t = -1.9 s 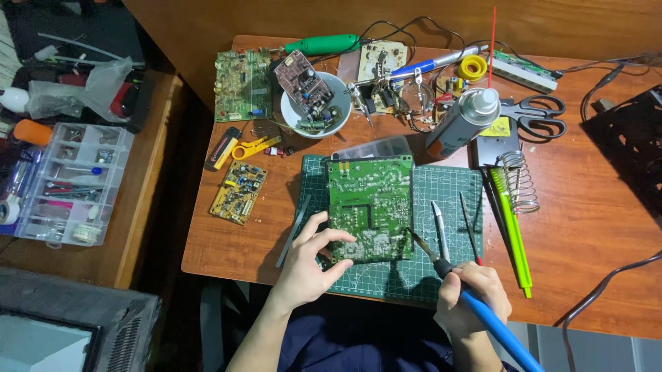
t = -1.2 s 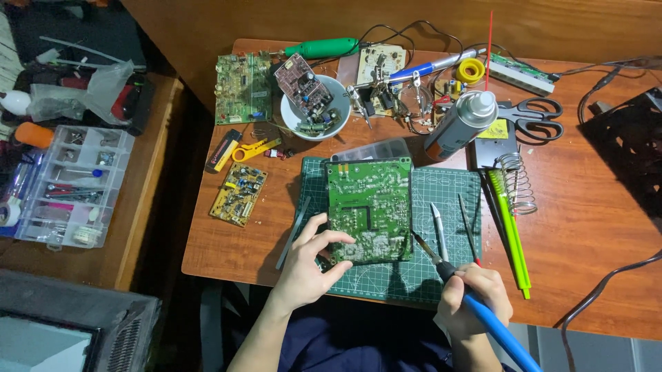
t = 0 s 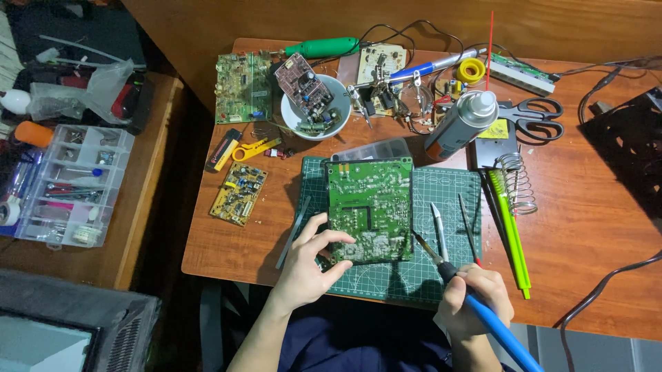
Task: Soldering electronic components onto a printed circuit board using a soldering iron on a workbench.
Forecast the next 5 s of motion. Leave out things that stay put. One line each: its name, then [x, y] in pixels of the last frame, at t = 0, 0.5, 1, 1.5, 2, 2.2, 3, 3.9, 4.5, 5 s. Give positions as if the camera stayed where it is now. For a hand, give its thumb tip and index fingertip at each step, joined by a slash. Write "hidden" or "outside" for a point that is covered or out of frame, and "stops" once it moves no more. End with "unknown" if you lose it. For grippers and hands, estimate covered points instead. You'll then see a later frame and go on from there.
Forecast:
blue-handled soldering iron: [477, 305] [477, 306] [476, 304] [478, 304] [479, 304] [478, 305] [475, 305] [474, 305] [480, 308] [500, 308]
right hand: [460, 278]/[461, 277] [459, 279]/[461, 279] [455, 275]/[459, 274] [459, 276]/[461, 274] [459, 277]/[462, 275] [459, 278]/[462, 278] [458, 279]/[461, 278] [456, 278]/[459, 277] [465, 283]/[465, 280] [486, 286]/[490, 281]

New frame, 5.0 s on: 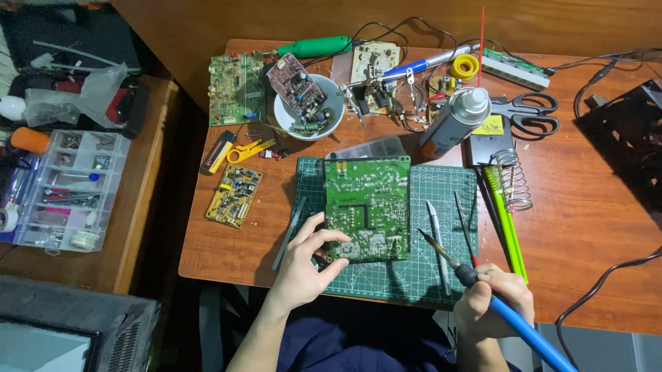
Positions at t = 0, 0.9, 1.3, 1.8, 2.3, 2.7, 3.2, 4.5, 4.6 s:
blue-handled soldering iron: [496, 305] [464, 296] [479, 290] [474, 290] [470, 291] [453, 295] [453, 293] [457, 298] [456, 299]
right hand: [482, 284]/[487, 278] [454, 286]/[461, 274] [466, 276]/[473, 263] [460, 276]/[466, 263] [457, 281]/[462, 266] [434, 289]/[441, 266] [434, 281]/[436, 264] [441, 276]/[444, 270] [439, 278]/[443, 273]

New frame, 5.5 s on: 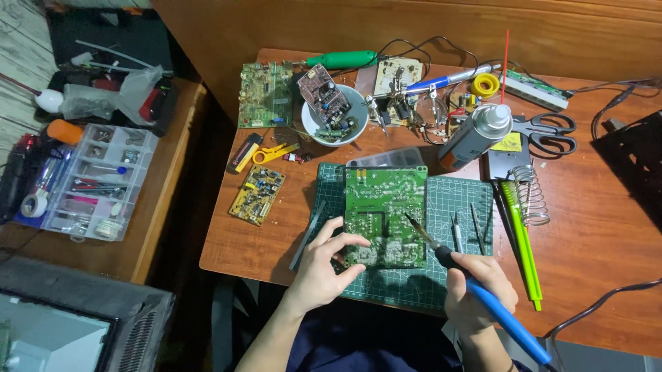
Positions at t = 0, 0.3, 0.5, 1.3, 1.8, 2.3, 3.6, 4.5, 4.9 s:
blue-handled soldering iron: [476, 289] [467, 291] [464, 304] [480, 306] [469, 306] [465, 299] [462, 298] [454, 302] [454, 304]
right hand: [455, 270]/[457, 257] [442, 272]/[449, 261] [445, 283]/[445, 276] [466, 285]/[467, 279] [453, 285]/[456, 279] [442, 280]/[448, 272] [440, 280]/[444, 272] [435, 277]/[434, 277] [432, 284]/[436, 279]

